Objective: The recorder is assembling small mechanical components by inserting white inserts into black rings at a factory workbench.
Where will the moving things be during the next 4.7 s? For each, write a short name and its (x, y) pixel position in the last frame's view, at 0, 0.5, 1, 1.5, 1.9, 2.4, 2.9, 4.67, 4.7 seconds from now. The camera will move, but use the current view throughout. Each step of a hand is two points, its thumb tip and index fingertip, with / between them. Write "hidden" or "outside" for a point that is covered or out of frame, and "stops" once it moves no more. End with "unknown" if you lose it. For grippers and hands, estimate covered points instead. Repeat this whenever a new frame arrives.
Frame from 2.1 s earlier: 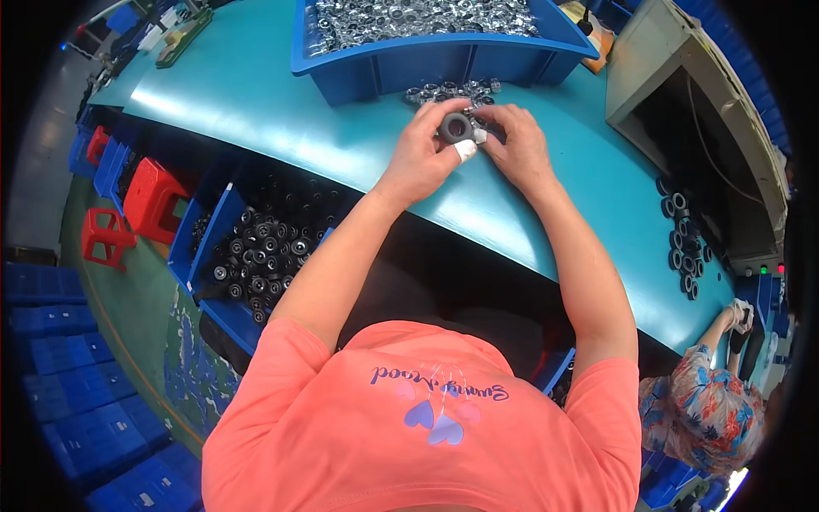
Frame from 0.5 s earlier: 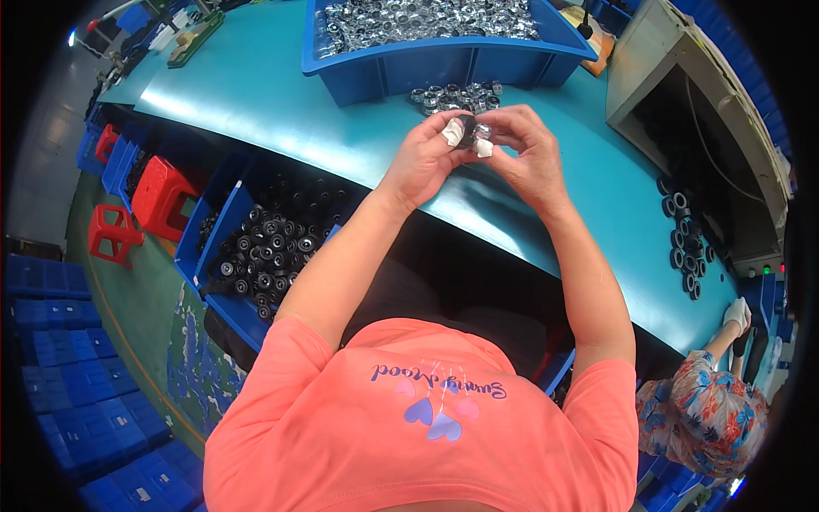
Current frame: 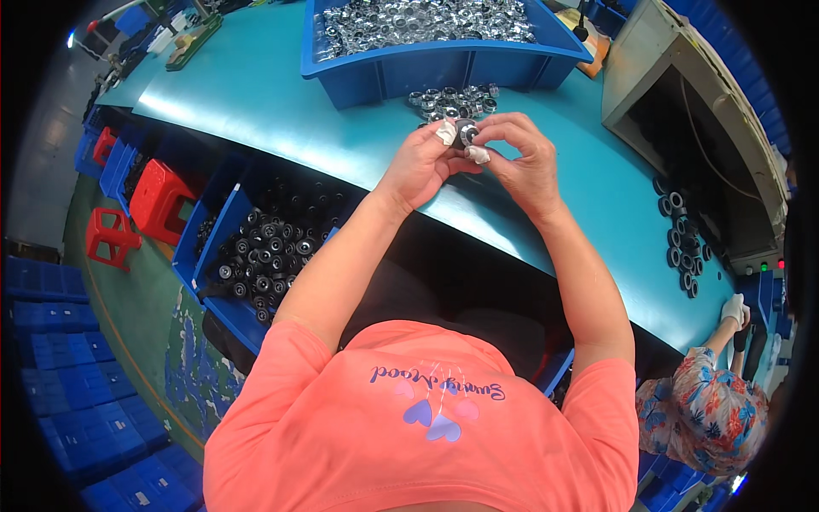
left hand: (447, 123)/(471, 126) (460, 135)/(471, 123) (463, 137)/(470, 126) (468, 137)/(476, 125) (465, 131)/(473, 119) (464, 130)/(474, 120) (469, 129)/(475, 117) (486, 159)/(483, 119) (486, 160)/(483, 119)
right hand: (475, 153)/(482, 140) (490, 135)/(490, 119) (471, 154)/(470, 139) (478, 147)/(474, 133) (476, 149)/(476, 132) (479, 148)/(473, 130) stops

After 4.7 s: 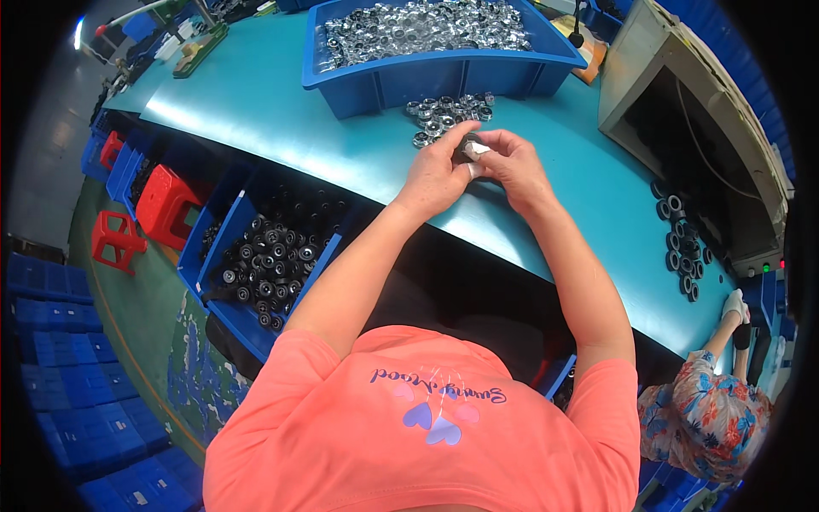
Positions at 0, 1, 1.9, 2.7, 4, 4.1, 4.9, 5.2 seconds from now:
black rubber tire ring: (467, 147) (465, 143) (462, 148) (258, 258) hidden hidden hidden hidden
black rubber tire ring: (659, 189) (659, 189) (659, 189) (666, 189) (448, 146) (450, 144) (445, 153) (444, 152)
chrome wheel hub insert: hidden hidden hidden hidden (510, 110) (509, 118) (485, 146) (483, 148)
left hand: (480, 167)/(477, 127) (476, 166)/(474, 130) (480, 167)/(466, 134) (266, 263)/(250, 239) (434, 134)/(461, 126) (435, 134)/(460, 127) (463, 169)/(451, 140) (464, 165)/(453, 135)
right hand: (477, 156)/(471, 140) (482, 144)/(471, 137) (484, 150)/(470, 133) (661, 199)/(666, 194) (506, 113)/(502, 101) (501, 127)/(497, 108) (485, 156)/(478, 136) (481, 159)/(475, 138)

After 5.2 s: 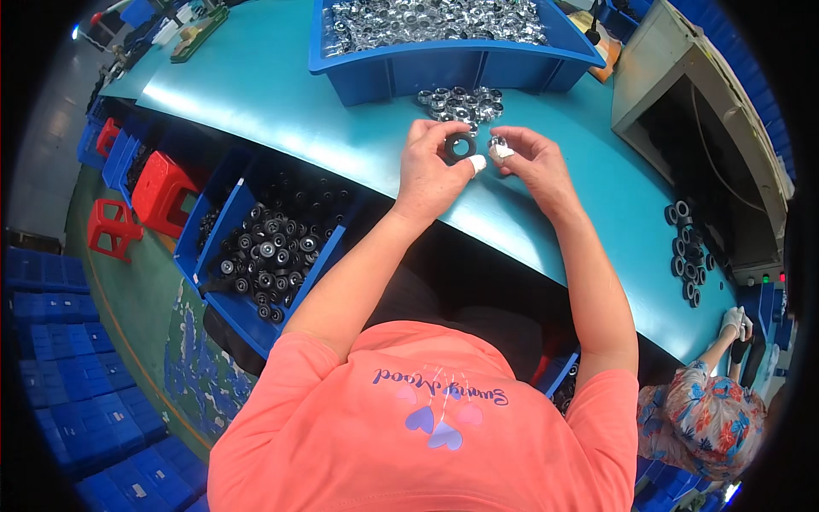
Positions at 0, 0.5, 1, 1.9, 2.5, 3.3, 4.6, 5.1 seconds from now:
black rubber tire ring: (459, 147) (481, 142) (468, 142) (483, 141) (479, 147) (485, 153) (484, 145) (459, 144)
chrome wheel hub insert: (498, 143) (488, 139) (465, 142) (474, 140) (473, 143) (481, 150) (479, 142) (460, 138)
left hand: (478, 161)/(468, 129) (473, 136)/(486, 121) (469, 138)/(478, 126) (482, 140)/(487, 125) (477, 139)/(486, 135) (484, 167)/(487, 131) (484, 167)/(484, 128) (475, 168)/(467, 124)

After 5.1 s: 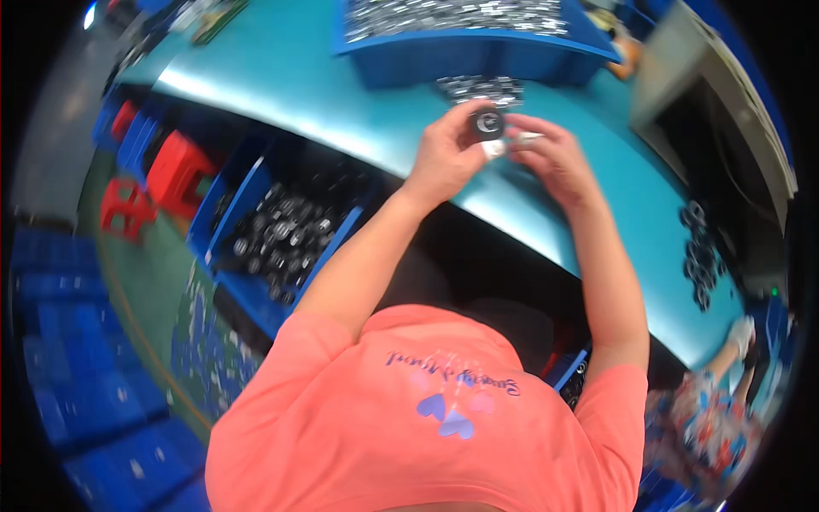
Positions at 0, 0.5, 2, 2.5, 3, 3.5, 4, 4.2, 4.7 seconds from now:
black rubber tire ring: (486, 123) (261, 210) hidden hidden hidden hidden hidden hidden hidden
left hand: (499, 153)/(494, 110) (268, 217)/(265, 199) (570, 245)/(585, 239) (599, 232)/(606, 231) (604, 228)/(613, 228) (607, 233)/(616, 234) (609, 231)/(618, 233) (604, 228)/(614, 230) (621, 152)/(628, 163)
right hand: (525, 141)/(511, 120) (539, 133)/(528, 118) (685, 191)/(705, 182) (664, 89)/(678, 83) (661, 131)/(670, 127) (688, 100)/(697, 100) (681, 92)/(697, 94) (674, 128)/(685, 127) (647, 175)/(661, 157)

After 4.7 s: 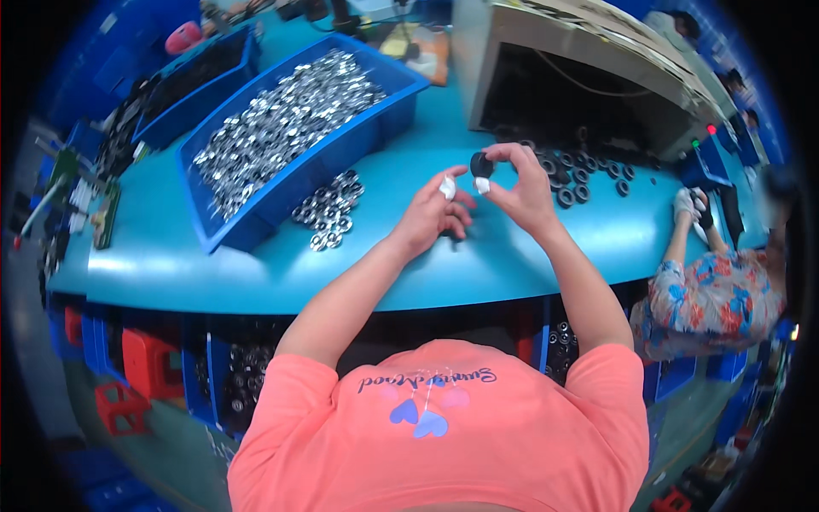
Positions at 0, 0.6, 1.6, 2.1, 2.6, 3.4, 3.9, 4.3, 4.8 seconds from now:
black rubber tire ring: (481, 165) (358, 229) (376, 202) (397, 177) (390, 183) (388, 177) (378, 176) (381, 176) (386, 178)
left hand: (452, 183)/(469, 178) (333, 220)/(368, 204) (350, 195)/(380, 178) (371, 165)/(398, 160) (367, 166)/(391, 177) (379, 173)/(389, 160) (355, 172)/(392, 166) (355, 172)/(394, 169) (365, 173)/(396, 179)
right hand: (486, 182)/(490, 158) (378, 211)/(361, 184) (406, 162)/(398, 153) (422, 166)/(414, 155) (427, 162)/(418, 153) (425, 163)/(409, 156) (420, 172)/(411, 154) (422, 169)/(410, 151) (413, 182)/(407, 162)

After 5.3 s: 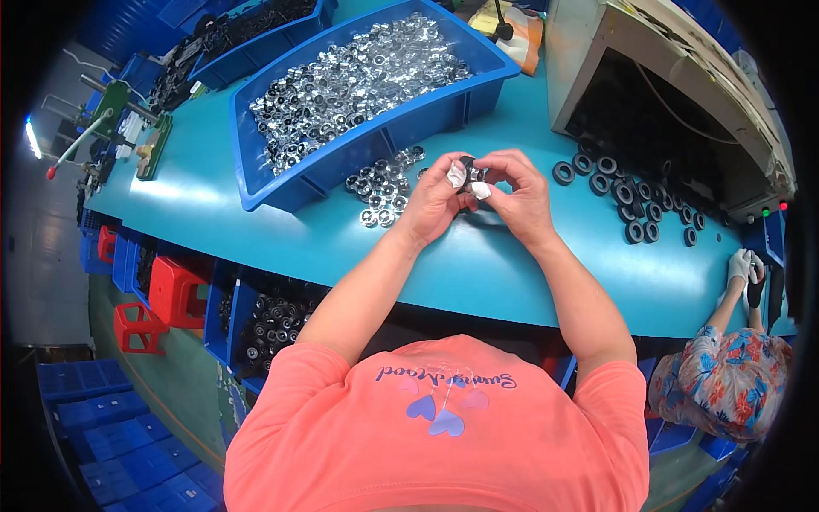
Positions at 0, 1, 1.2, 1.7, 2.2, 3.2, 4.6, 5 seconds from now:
left hand: (456, 167)/(473, 163) (468, 176)/(472, 163) (465, 173)/(476, 160) (470, 179)/(470, 150) (478, 187)/(475, 155) stops
right hand: (477, 187)/(478, 165) (484, 182)/(476, 168) (487, 179)/(477, 169) (487, 182)/(479, 161) (486, 181)/(480, 167) (747, 226)/(747, 181) (743, 193)/(746, 154) (731, 183)/(741, 146)

